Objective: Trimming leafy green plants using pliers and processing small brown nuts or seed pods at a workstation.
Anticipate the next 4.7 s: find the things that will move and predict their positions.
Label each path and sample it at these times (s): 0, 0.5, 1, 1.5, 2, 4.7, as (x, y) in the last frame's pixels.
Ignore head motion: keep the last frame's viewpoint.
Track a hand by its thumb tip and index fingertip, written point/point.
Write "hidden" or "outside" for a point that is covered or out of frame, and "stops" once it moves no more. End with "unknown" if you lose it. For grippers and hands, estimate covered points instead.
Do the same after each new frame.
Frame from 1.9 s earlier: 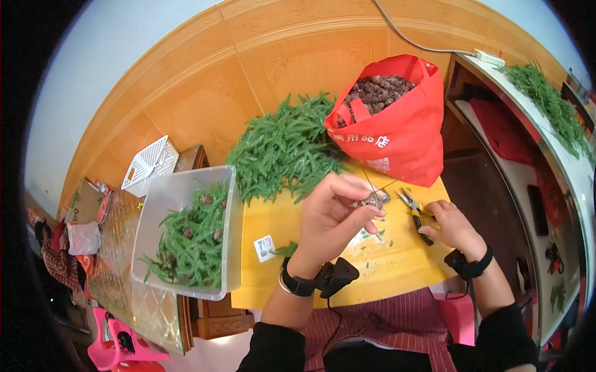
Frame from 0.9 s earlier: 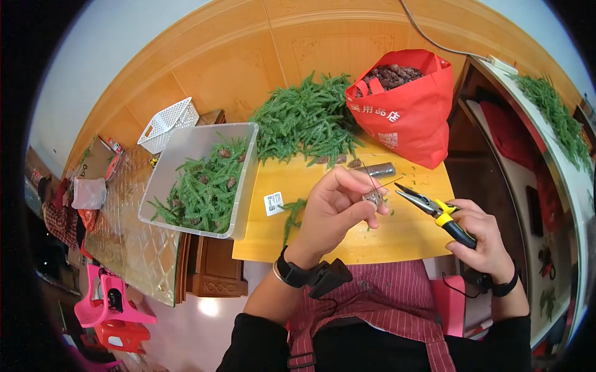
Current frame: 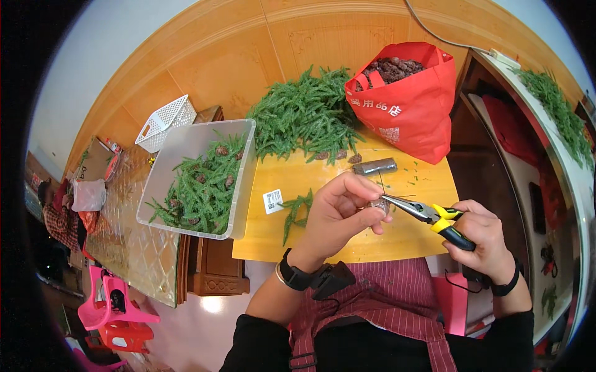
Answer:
yellow and black needle-nose pliers: (441, 219) (439, 219) (443, 224) (441, 216) (444, 216) (425, 220)
small brown pine cone with wire: (379, 206) (386, 204) (383, 215) (389, 194) (394, 192) (574, 74)
left hand: (378, 213)/(369, 199) (385, 213)/(377, 200) (382, 199)/(385, 191) (385, 200)/(385, 192) (387, 199)/(390, 184) (455, 129)/(511, 163)

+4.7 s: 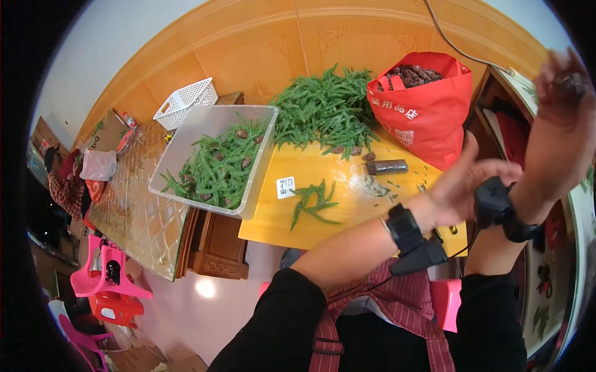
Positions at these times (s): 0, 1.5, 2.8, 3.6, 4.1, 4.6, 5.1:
small brown pine cone with wire: (571, 86) (383, 227) (433, 199) (437, 208) (436, 206) (426, 219) (418, 209)
green fir sprig: (312, 200) (312, 200) (397, 201) (408, 202) (409, 205) (403, 189) (413, 190)
left hand: (466, 132)/(515, 170) (368, 218)/(367, 212) (383, 206)/(385, 181) (410, 206)/(404, 190) (401, 206)/(400, 197) (391, 190)/(386, 183) (403, 197)/(400, 191)
right hand: (579, 94)/(553, 46) (385, 232)/(368, 217) (423, 203)/(422, 191) (415, 212)/(427, 204) (417, 213)/(428, 205) (426, 227)/(419, 204) (414, 219)/(424, 202)

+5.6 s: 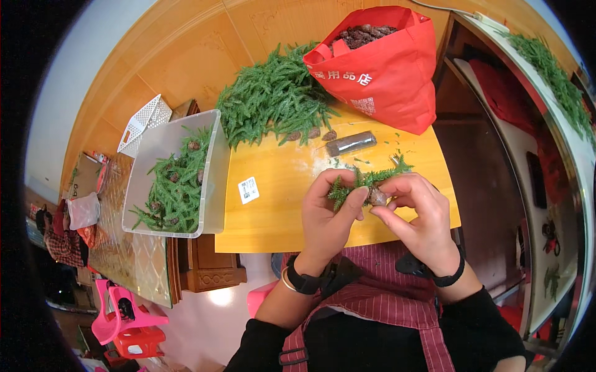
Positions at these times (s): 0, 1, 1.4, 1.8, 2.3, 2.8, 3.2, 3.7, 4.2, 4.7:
green fir sprig: (367, 182) (370, 185) (370, 189) (366, 194) (361, 200) (369, 231) (363, 241) (363, 229) (363, 192) (379, 208)
left hand: (362, 190)/(355, 180) (361, 194)/(358, 185) (362, 201)/(360, 189) (363, 214)/(355, 197) (364, 217)/(353, 200) (362, 236)/(374, 226) (360, 242)/(372, 231) (355, 232)/(364, 217) (354, 213)/(369, 205) (372, 212)/(378, 199)
right hand: (379, 210)/(386, 189) (374, 209)/(387, 193) (374, 213)/(388, 198) (373, 219)/(388, 207) (376, 229)/(386, 210) (388, 236)/(376, 204) (383, 237)/(384, 218) (377, 220)/(385, 211) (386, 198)/(392, 194) (390, 195)/(392, 196)

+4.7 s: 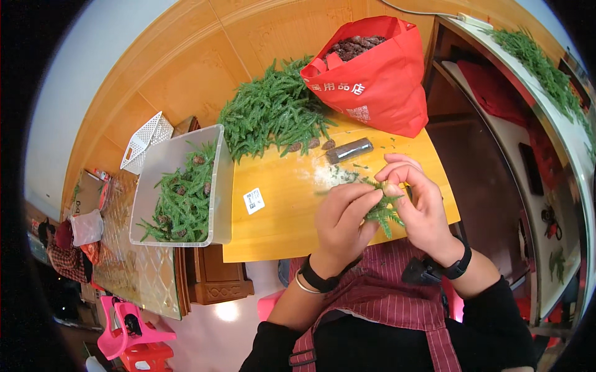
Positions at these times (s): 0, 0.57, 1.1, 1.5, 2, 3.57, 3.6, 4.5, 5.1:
yellow and black needle-nose pliers: (406, 187) (409, 183) (419, 183) (423, 201) (422, 201) (424, 198) (423, 199) (421, 204) (419, 208)
green fir sprig: (379, 205) (371, 212) (355, 217) (354, 224) (359, 225) (361, 200) (361, 201) (357, 229) (356, 215)
left hand: (373, 210)/(377, 196) (366, 205)/(360, 189) (343, 201)/(352, 197) (341, 199)/(359, 201) (352, 210)/(357, 204) (354, 203)/(350, 185) (350, 202)/(351, 187) (354, 210)/(356, 196) (355, 212)/(351, 196)
right hand: (389, 192)/(390, 192) (411, 196)/(418, 179) (428, 201)/(431, 201) (426, 221)/(434, 209) (427, 215)/(438, 207) (432, 220)/(444, 213) (433, 221)/(444, 214) (431, 227)/(430, 217) (428, 231)/(440, 225)

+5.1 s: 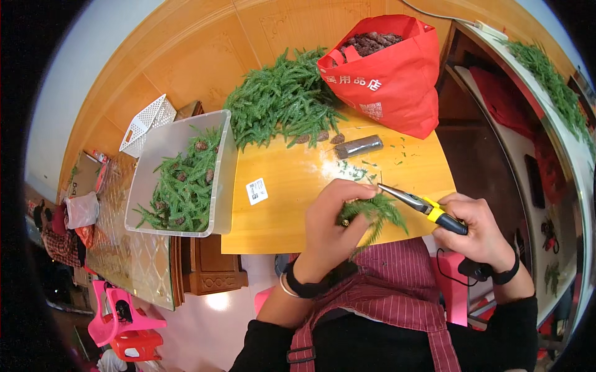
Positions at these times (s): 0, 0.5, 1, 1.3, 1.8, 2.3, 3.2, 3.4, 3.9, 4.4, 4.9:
green fir sprig: (372, 213) (370, 235) (377, 232) (376, 217) (375, 235) (373, 216) (373, 228) (373, 231) (361, 240) (372, 235) (368, 239)
left hand: (370, 210)/(370, 193) (373, 219)/(380, 200) (375, 219)/(375, 195) (370, 211)/(372, 196) (375, 217)/(381, 196) (370, 213)/(373, 194) (371, 214)/(373, 196) (371, 218)/(371, 199) (365, 222)/(379, 206) (373, 220)/(375, 202) (375, 217)/(384, 215)
right hand: (440, 234)/(452, 229) (436, 239)/(443, 227) (436, 232)/(448, 224) (441, 238)/(448, 231) (435, 242)/(443, 234) (435, 239)/(449, 232) (433, 241)/(447, 235) (434, 242)/(445, 237) (433, 242)/(445, 238) (432, 240)/(447, 237) (428, 238)/(439, 231)

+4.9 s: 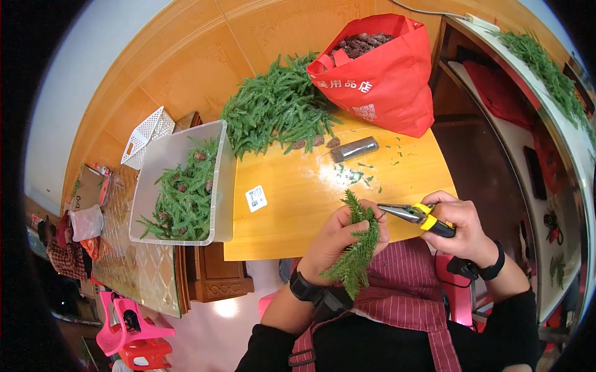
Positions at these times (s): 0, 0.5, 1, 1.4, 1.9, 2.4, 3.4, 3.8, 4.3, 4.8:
yellow and black needle-nose pliers: (426, 217) (423, 216) (422, 214) (417, 210) (414, 209) (416, 193) (425, 210) (424, 214) (426, 219) (429, 233)
green fir sprig: (359, 242) (368, 235) (373, 236) (379, 235) (379, 235) (367, 231) (369, 220) (366, 221) (364, 227) (361, 227)
left hand: (364, 220)/(375, 218) (365, 221)/(366, 202) (370, 221)/(372, 200) (375, 221)/(379, 204) (379, 223)/(383, 208) (366, 216)/(368, 201) (365, 213)/(365, 198) (363, 217)/(360, 203) (367, 225)/(358, 211) (370, 227)/(366, 209)
right hand: (423, 237)/(434, 230) (426, 244)/(436, 235) (425, 242)/(437, 238) (421, 235)/(433, 234) (416, 231)/(419, 232) (421, 216)/(428, 215) (427, 233)/(439, 228) (428, 239)/(430, 230) (425, 240)/(440, 231) (436, 251)/(439, 249)

